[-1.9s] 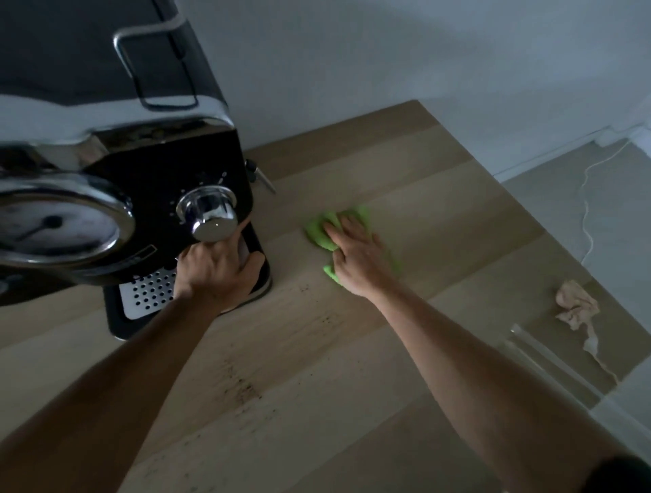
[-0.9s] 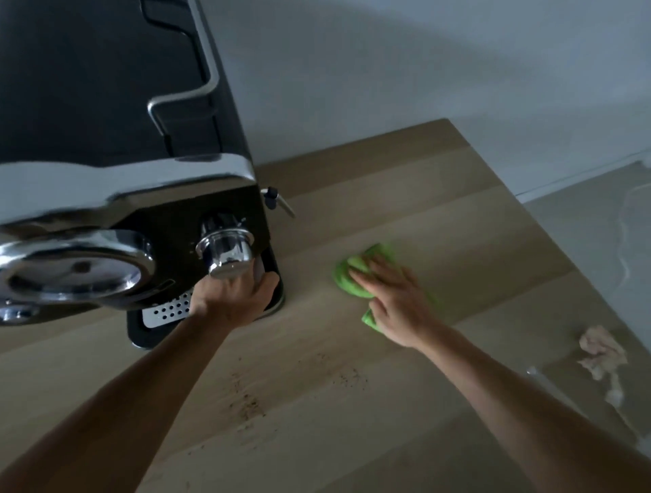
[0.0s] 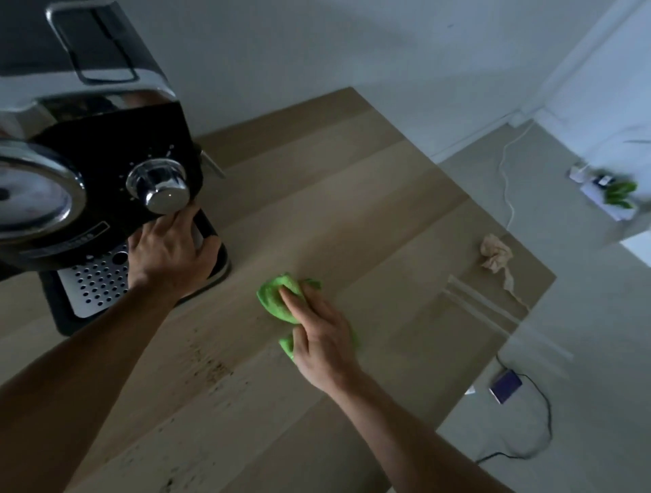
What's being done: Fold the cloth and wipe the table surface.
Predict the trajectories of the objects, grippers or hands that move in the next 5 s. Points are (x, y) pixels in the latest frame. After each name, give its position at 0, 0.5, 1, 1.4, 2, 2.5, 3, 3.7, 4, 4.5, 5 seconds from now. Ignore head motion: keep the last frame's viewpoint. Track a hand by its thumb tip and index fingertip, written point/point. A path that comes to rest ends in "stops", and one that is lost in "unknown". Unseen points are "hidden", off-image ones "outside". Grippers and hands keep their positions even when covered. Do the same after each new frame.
green cleaning cloth: (293, 305) (331, 348) (304, 366) (276, 330) (265, 290) (259, 295) (253, 304) (201, 375) (308, 373) (296, 454) (237, 356)
left hand: (214, 238)/(193, 206) (214, 237)/(192, 208) (213, 237)/(192, 205) (212, 237)/(192, 204) (210, 244)/(192, 205) (182, 274)/(171, 229) (145, 298)/(132, 247) (133, 307)/(124, 247) (136, 302)/(126, 245) (141, 297)/(124, 246) (141, 296)/(128, 244)
right hand: (299, 323)/(283, 291) (340, 372)/(326, 331) (300, 392)/(305, 341) (267, 357)/(263, 317) (266, 317)/(245, 287) (251, 323)/(238, 290) (244, 324)/(239, 289) (181, 410)/(181, 359) (308, 401)/(298, 356) (280, 492)/(285, 428) (220, 381)/(230, 337)

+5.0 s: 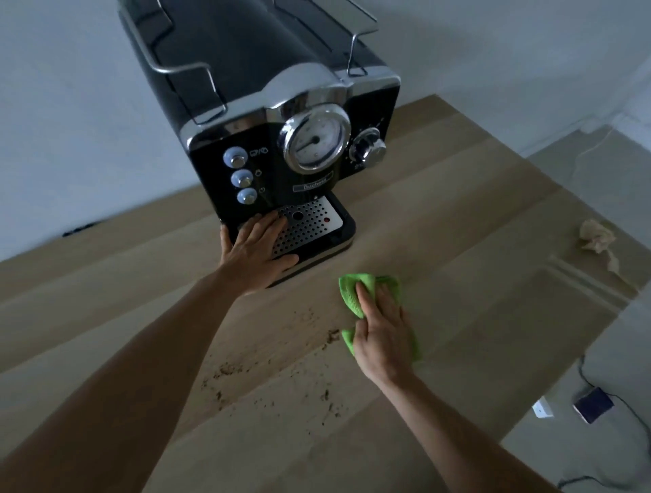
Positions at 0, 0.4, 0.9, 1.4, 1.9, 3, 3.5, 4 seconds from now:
green cleaning cloth: (370, 301) (318, 283) (307, 292) (185, 240) (177, 220) (185, 222) (195, 276) (175, 252)
left hand: (295, 251)/(284, 212) (293, 251)/(285, 211) (228, 269)/(203, 251) (172, 338)/(152, 314) (173, 338)/(147, 327) (172, 337)/(151, 323) (171, 338)/(152, 321) (166, 345)/(148, 319)
right hand: (362, 317)/(360, 288) (321, 309)/(306, 281) (320, 301)/(291, 286) (195, 241)/(172, 225) (178, 244)/(172, 216) (192, 236)/(187, 219) (200, 287)/(192, 269) (184, 256)/(166, 239)

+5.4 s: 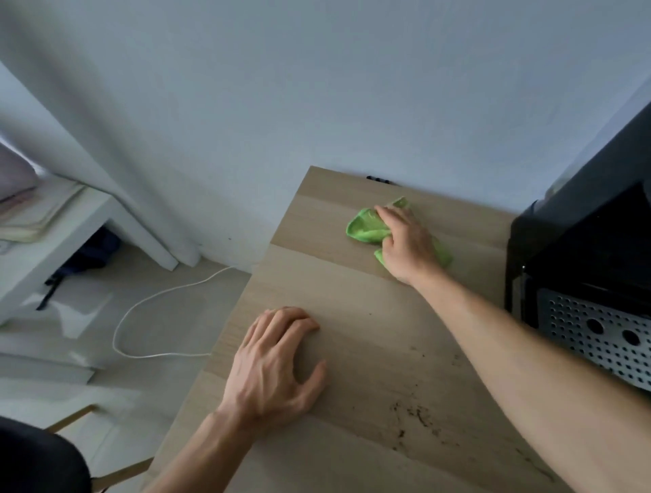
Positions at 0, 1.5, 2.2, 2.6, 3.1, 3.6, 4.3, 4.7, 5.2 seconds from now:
green cleaning cloth: (380, 228) (323, 280) (429, 366) (393, 292) (308, 329) (404, 333) (433, 267) (430, 276) (392, 334)
left hand: (324, 364)/(316, 330) (295, 389)/(288, 367) (302, 401)/(290, 379) (300, 402)/(289, 379) (271, 434)/(259, 415) (286, 451)/(271, 430) (298, 438)/(284, 412) (318, 395)/(301, 375) (313, 394)/(299, 377)
right hand: (389, 236)/(378, 205) (334, 276)/(303, 262) (441, 382)/(411, 337) (406, 298)/(379, 264) (319, 328)/(280, 318) (421, 333)/(378, 310) (443, 284)/(431, 244) (439, 297)/(433, 255) (412, 344)/(371, 307)

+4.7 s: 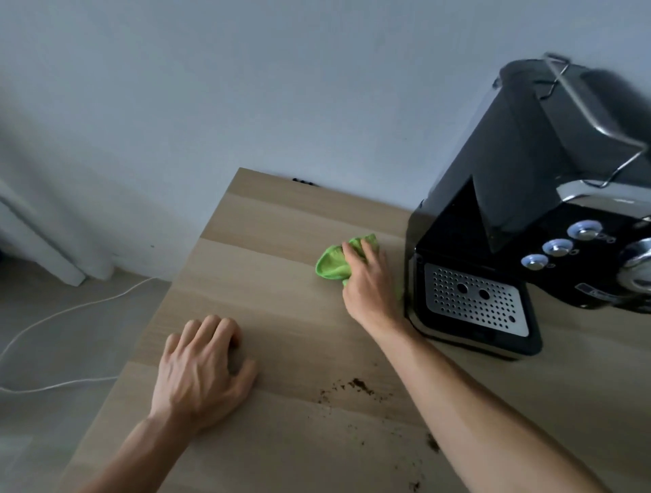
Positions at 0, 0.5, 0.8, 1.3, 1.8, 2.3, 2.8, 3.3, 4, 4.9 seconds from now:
green cleaning cloth: (347, 260) (316, 309) (312, 374) (393, 367) (336, 411) (401, 407) (384, 452) (395, 476) (374, 471) (425, 367)
left hand: (250, 365)/(234, 351) (246, 365)/(232, 353) (229, 406)/(218, 395) (232, 412)/(219, 402) (230, 416)/(217, 403) (232, 416)/(220, 404) (237, 425)/(223, 405) (241, 427)/(226, 408) stops
right hand: (355, 276)/(348, 242) (333, 316)/(297, 288) (327, 377)/(280, 387) (407, 372)/(375, 342) (345, 408)/(304, 414) (407, 432)/(386, 374) (397, 450)/(344, 449) outside/(366, 461) (383, 464)/(344, 458) (430, 383)/(431, 340)

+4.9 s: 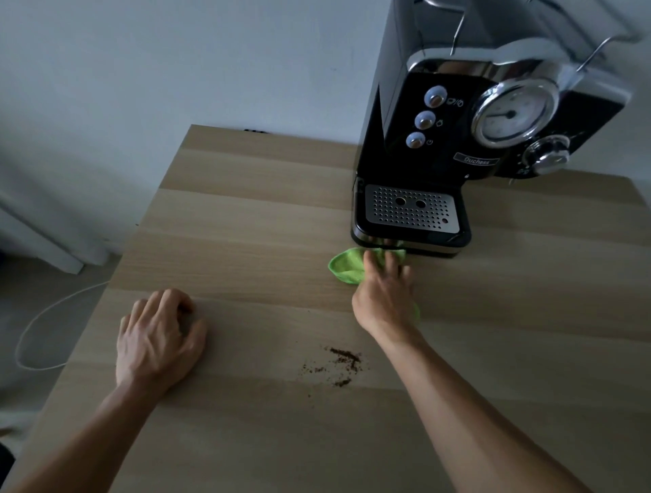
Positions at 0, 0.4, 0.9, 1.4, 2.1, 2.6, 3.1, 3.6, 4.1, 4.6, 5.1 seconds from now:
green cleaning cloth: (366, 268) (385, 278) (303, 308) (298, 353) (324, 402) (354, 404) (379, 395) (386, 441) (438, 431) (405, 474) (424, 455)
left hand: (203, 321)/(190, 311) (201, 323)/(189, 312) (206, 328)/(193, 315) (207, 361)/(197, 348) (256, 422)/(245, 370) (280, 442)/(269, 373) (288, 454)/(278, 379) (297, 460)/(289, 384) (329, 459)/(321, 383) stops
right hand: (370, 280)/(371, 247) (401, 284)/(380, 256) (312, 306)/(280, 296) (308, 360)/(273, 351) (335, 406)/(299, 397) (358, 434)/(342, 391) (411, 418)/(381, 369) (404, 444)/(362, 426) (476, 459)/(450, 404) outside/(416, 439) (462, 477)/(442, 418)

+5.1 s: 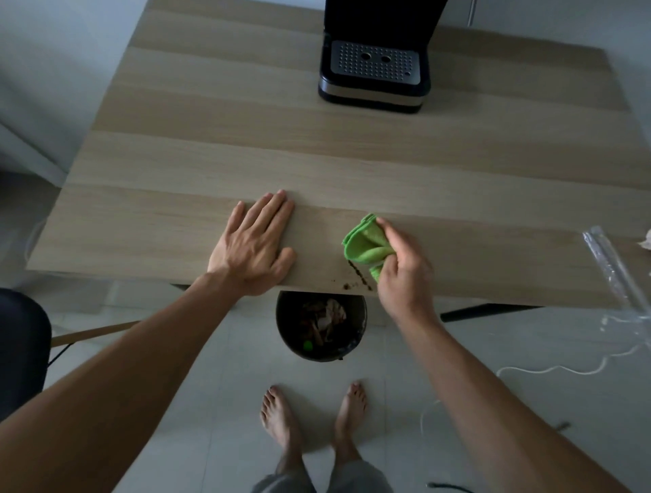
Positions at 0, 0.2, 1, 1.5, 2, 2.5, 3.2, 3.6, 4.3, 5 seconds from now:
green cleaning cloth: (369, 245) (337, 266) (347, 286) (350, 275) (366, 269) (354, 246) (328, 271) (348, 257) (368, 236) (371, 241)
left hand: (290, 247)/(288, 200) (289, 247)/(287, 200) (290, 246)/(288, 198) (292, 245)/(289, 198) (292, 245)/(289, 198) (291, 248)/(287, 205) (282, 248)/(279, 208) (289, 238)/(287, 200) (332, 198)/(332, 178) (345, 270)/(343, 198)
right hand: (397, 255)/(385, 218) (365, 276)/(353, 238) (366, 291)/(341, 267) (371, 283)/(350, 259) (388, 282)/(375, 252) (371, 265)/(361, 239) (345, 287)/(327, 261) (357, 260)/(337, 230) (395, 237)/(396, 227) (391, 271)/(404, 211)

